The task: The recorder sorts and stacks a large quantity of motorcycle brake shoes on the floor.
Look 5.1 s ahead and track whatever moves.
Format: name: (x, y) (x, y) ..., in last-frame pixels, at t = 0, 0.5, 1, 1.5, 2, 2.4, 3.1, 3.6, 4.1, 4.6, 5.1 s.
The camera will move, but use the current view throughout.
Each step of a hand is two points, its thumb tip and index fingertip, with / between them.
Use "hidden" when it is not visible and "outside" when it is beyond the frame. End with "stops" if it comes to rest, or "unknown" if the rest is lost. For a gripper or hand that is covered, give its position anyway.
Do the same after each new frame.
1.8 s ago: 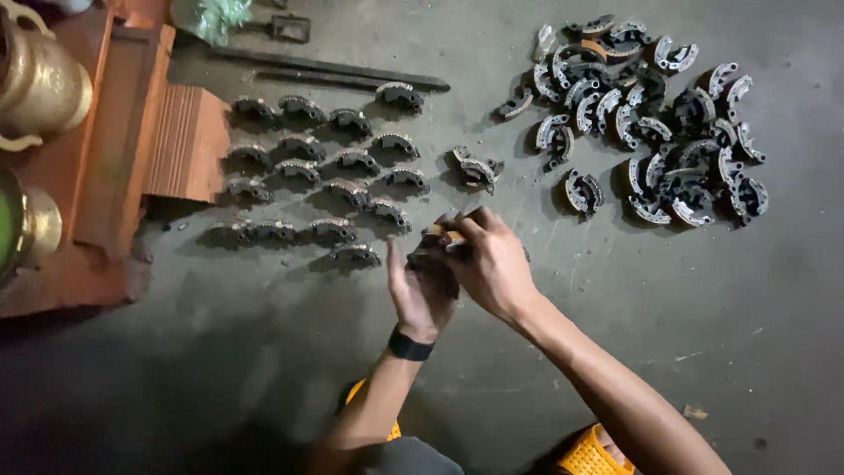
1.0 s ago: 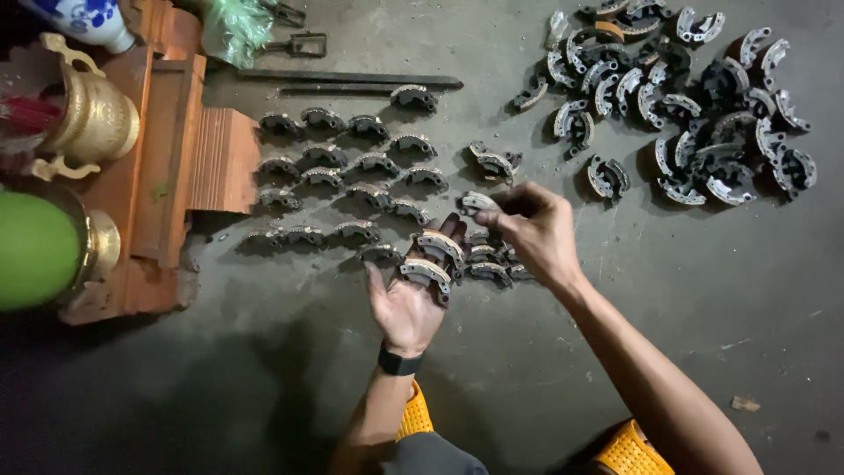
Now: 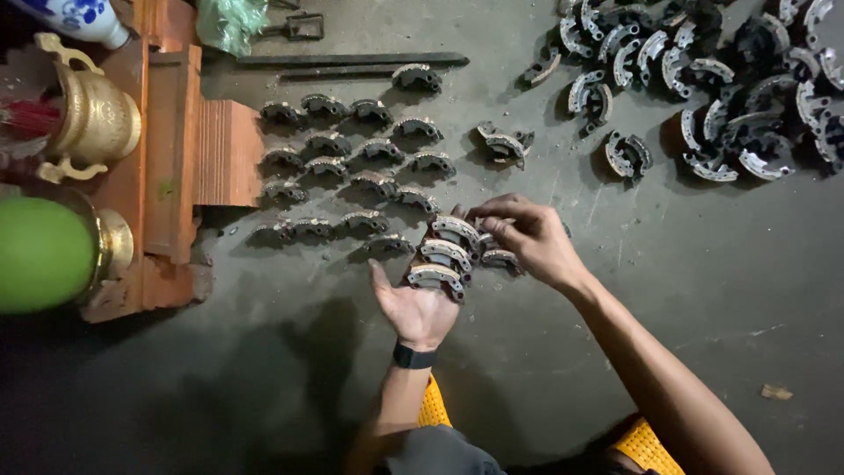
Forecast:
curved brake shoe with tan lining: (437, 278) (429, 276) (428, 275) (424, 272) (416, 277) (418, 278) (421, 281) (420, 281) (425, 275) (414, 268) (409, 276)
curved metal brake shoe: (446, 253) (439, 252) (438, 250) (435, 247) (426, 252) (427, 254) (432, 256) (430, 257) (436, 253) (423, 246) (419, 251)
curved brake shoe with orange lining: (455, 231) (448, 231) (449, 227) (443, 222) (430, 225) (431, 226) (440, 232) (439, 233) (445, 230) (433, 222) (430, 227)
curved metal brake shoe: (505, 145) (505, 145) (514, 149) (507, 207) (482, 228) (483, 225) (491, 221) (504, 197) (516, 191) (528, 186) (539, 182)
curved silver brake shoe: hidden hidden hidden (521, 142) (521, 142) (521, 142) (521, 142) (521, 142) (514, 154) (485, 171) (473, 199)
left hand: (370, 255)/(446, 222) (353, 257)/(451, 213) (341, 255)/(443, 209) (339, 257)/(442, 210) (337, 264)/(419, 220) (337, 267)/(422, 222) (346, 271)/(424, 237) (342, 265)/(421, 234) (341, 257)/(449, 213) (329, 250)/(436, 204) (338, 262)/(403, 226)
right hand: (487, 224)/(476, 212) (525, 195)/(528, 184) (511, 169)/(517, 150) (492, 228)/(508, 201) (466, 249)/(477, 217) (469, 246)/(480, 216) (479, 240)/(489, 213) (502, 212)/(516, 187) (515, 187)/(510, 153) (496, 182)/(493, 173) (487, 198)/(474, 191)

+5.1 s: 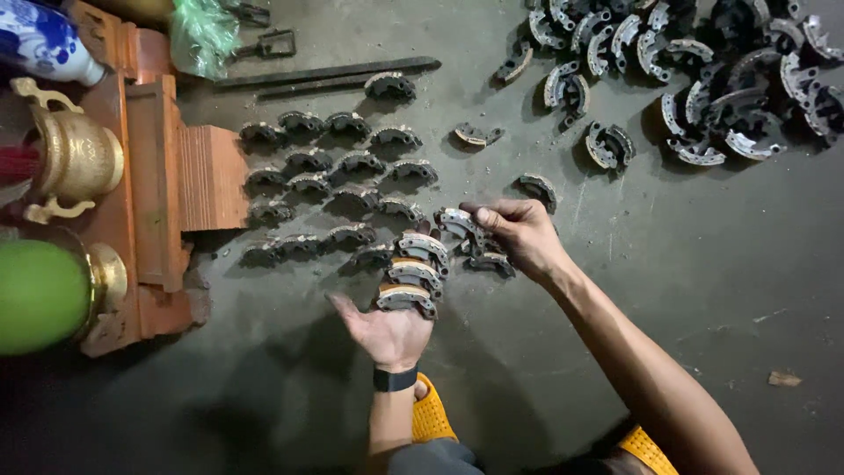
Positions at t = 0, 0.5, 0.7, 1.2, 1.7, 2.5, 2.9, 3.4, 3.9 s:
curved silver brake shoe: (460, 223) (464, 216) (469, 212) (424, 249) (412, 243) (398, 248) (401, 250) (399, 257) (396, 260)
curved metal brake shoe: (477, 136) (477, 136) (477, 136) (477, 136) (476, 145) (457, 213) (453, 220) (469, 206) (461, 178)
left hand: (332, 292)/(396, 249) (329, 290)/(411, 243) (336, 290)/(411, 251) (352, 285)/(420, 260) (334, 290)/(421, 239) (323, 287)/(385, 246) (327, 289)/(385, 258) (326, 292)/(409, 248) (327, 294)/(411, 251)
right hand: (479, 214)/(466, 207) (488, 209)/(473, 204) (478, 226)/(473, 199) (438, 265)/(437, 227) (481, 173)/(474, 136) (485, 212)/(456, 198) (480, 221)/(454, 205) (475, 213)/(474, 196) (480, 206)/(475, 163)

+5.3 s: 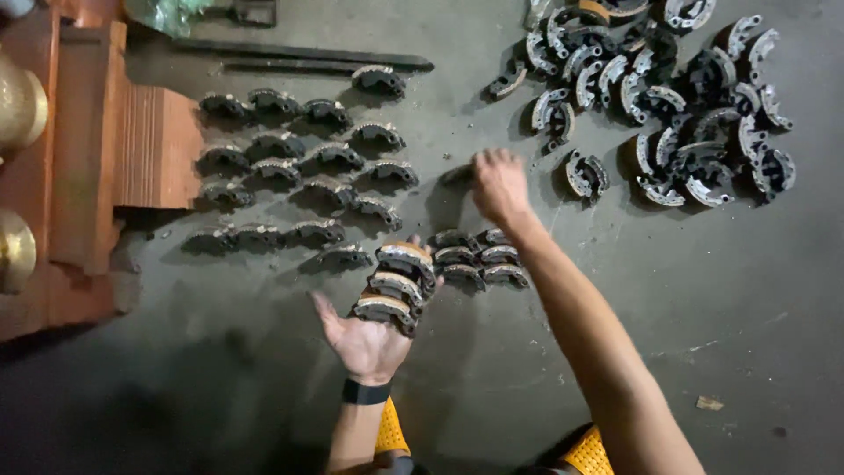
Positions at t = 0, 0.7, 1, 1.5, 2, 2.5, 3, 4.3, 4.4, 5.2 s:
curved brake shoe with tan lining: (385, 310) (395, 303) (400, 299) (388, 299) (369, 302) (379, 280) (370, 289) (382, 284) (382, 287) (365, 280)
curved metal brake shoe: (396, 285) (406, 279) (410, 273) (397, 273) (376, 274) (392, 256) (380, 264) (393, 263) (393, 264) (373, 254)
curved brake shoe with orange lining: hidden hidden hidden (406, 248) (385, 251) (400, 236) (389, 239) (402, 240) (402, 242) (381, 230)
curved silver brake shoe: (405, 257) (416, 250) (421, 242) (476, 200) (465, 229) (377, 317) (372, 317) (381, 311) (381, 312) (369, 306)
curved metal brake shoe: (466, 173) (515, 175) (515, 175) (515, 175) (515, 175) (515, 175) (515, 175) (515, 175) (515, 175) (451, 267)
left hand: (307, 288)/(402, 243) (322, 279)/(411, 244) (328, 279)/(405, 254) (309, 284)/(394, 245) (283, 293)/(377, 236) (312, 282)/(375, 254) (288, 280)/(379, 233) (306, 270)/(385, 243) (302, 268)/(386, 239) (287, 275)/(354, 247)
right hand: (487, 184)/(482, 158) (479, 208)/(472, 200) (457, 228)/(451, 196) (478, 218)/(478, 199) (474, 236)/(470, 234) (401, 323)/(394, 298) (485, 240)/(485, 251) (481, 279)/(478, 268) (498, 262)/(495, 249) (482, 276)/(481, 258)

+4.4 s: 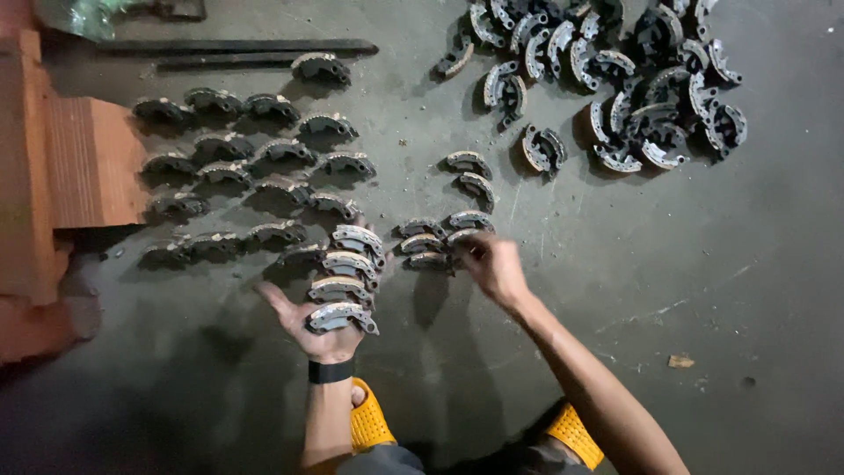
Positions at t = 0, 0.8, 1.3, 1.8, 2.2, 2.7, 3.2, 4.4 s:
curved brake shoe with tan lining: (342, 289) (324, 283) (325, 278) (328, 276) (326, 287) (339, 285) (354, 285) (365, 290)
curved metal brake shoe: (351, 264) (330, 256) (336, 252) (340, 251) (335, 260) (348, 258) (365, 260) (376, 265)
curved brake shoe with orange lining: (359, 240) (336, 229) (342, 224) (346, 225) (344, 233) (357, 232) (375, 235) (387, 242)
curved silver brake shoe: (343, 315) (330, 310) (326, 309) (328, 307) (326, 315) (343, 314) (355, 313) (367, 317)
curved metal brake shoe: (468, 162) (409, 263) (359, 297) (363, 300) (363, 338) (445, 264) (437, 231) (442, 236)
left hand: (254, 278)/(341, 239) (241, 286)/(307, 250) (244, 288)/(304, 238) (247, 286)/(309, 233) (240, 282)/(334, 230) (253, 284)/(326, 250) (270, 275)/(344, 253) (283, 274)/(365, 245)
right hand: (465, 249)/(461, 236) (446, 266)/(445, 247) (401, 319)/(392, 277) (403, 327)/(388, 287) (407, 343)/(389, 314) (428, 279)/(428, 258) (414, 228)/(407, 228) (424, 240)/(423, 236)

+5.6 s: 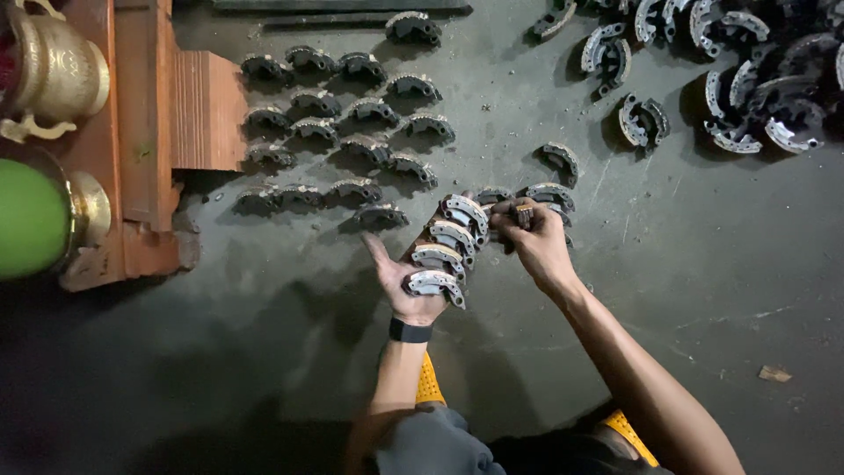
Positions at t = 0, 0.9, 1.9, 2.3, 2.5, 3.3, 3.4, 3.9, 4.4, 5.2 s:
curved brake shoe with tan lining: (438, 257) (437, 255) hidden hidden hidden hidden (459, 222) (436, 226) (451, 234) (452, 248)
curved metal brake shoe: (452, 235) (452, 234) hidden hidden hidden (633, 257) stops
curved brake shoe with orange lining: (466, 212) (466, 210) (461, 213) (544, 236) (608, 237) (650, 239) stops
curved metal brake shoe: (559, 161) (559, 161) (559, 161) (559, 161) (559, 161) (559, 161) (559, 161) (529, 165) (458, 211) (460, 229)
curved silver brake shoe: (437, 284) (436, 282) (439, 255) (513, 255) (577, 257) (464, 251) (451, 250) (426, 257) (435, 269) (438, 271)
curved metal brake shoe: (522, 215) (522, 222) (481, 221) (566, 232) (630, 237) (664, 226) stops
left hand: (364, 232)/(446, 216) (364, 232)/(440, 217) (434, 251)/(458, 236) (525, 262)/(539, 249) (593, 268)/(596, 259) (446, 224)/(473, 219) (434, 226)/(456, 219) (395, 231)/(438, 209) (387, 244)/(445, 225) (374, 242)/(444, 229)
right hand: (498, 218)/(494, 216) (495, 222)/(497, 219) (464, 236)/(479, 198) (534, 261)/(542, 219) (595, 256)/(604, 229) (487, 236)/(481, 209) (495, 216)/(491, 192) (539, 171)/(549, 154) (480, 219)/(476, 202) (480, 228)/(472, 212)

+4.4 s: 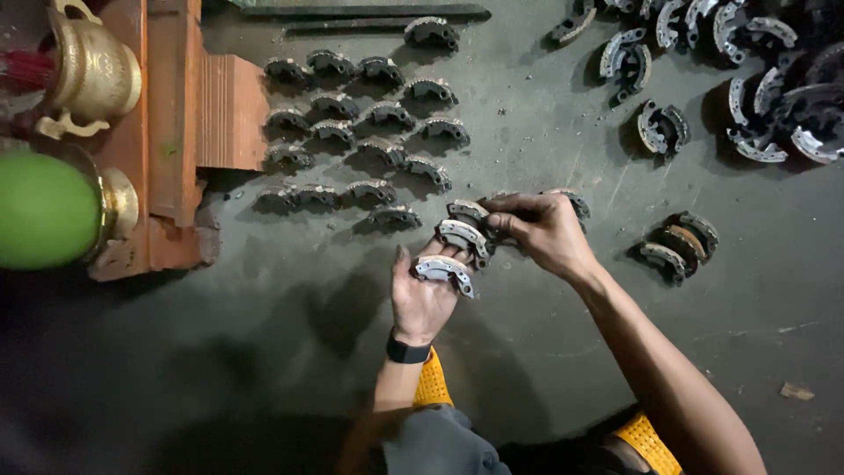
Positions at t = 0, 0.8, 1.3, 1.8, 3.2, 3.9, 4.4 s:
curved brake shoe with tan lining: (463, 236) (464, 250) (470, 239) hidden (453, 222) (467, 219) (473, 240)
curved metal brake shoe: (471, 214) (472, 229) (482, 235) (502, 240) (549, 207) (561, 235) (524, 227)
curved silver brake shoe: (446, 270) (449, 272) (469, 258) (481, 229) (444, 222) (451, 225) (456, 244)
left hand: (398, 244)/(457, 227) (385, 242)/(456, 230) (424, 232)/(476, 213) (463, 221)/(493, 216) (441, 229)/(458, 207) (480, 231)/(482, 221) (483, 257)/(484, 236)
right hand: (493, 221)/(490, 204) (493, 231)/(485, 214) (469, 280)/(475, 217) (501, 253)/(501, 229) (547, 194)/(558, 180) (564, 212)/(569, 209) (552, 236)/(546, 230)

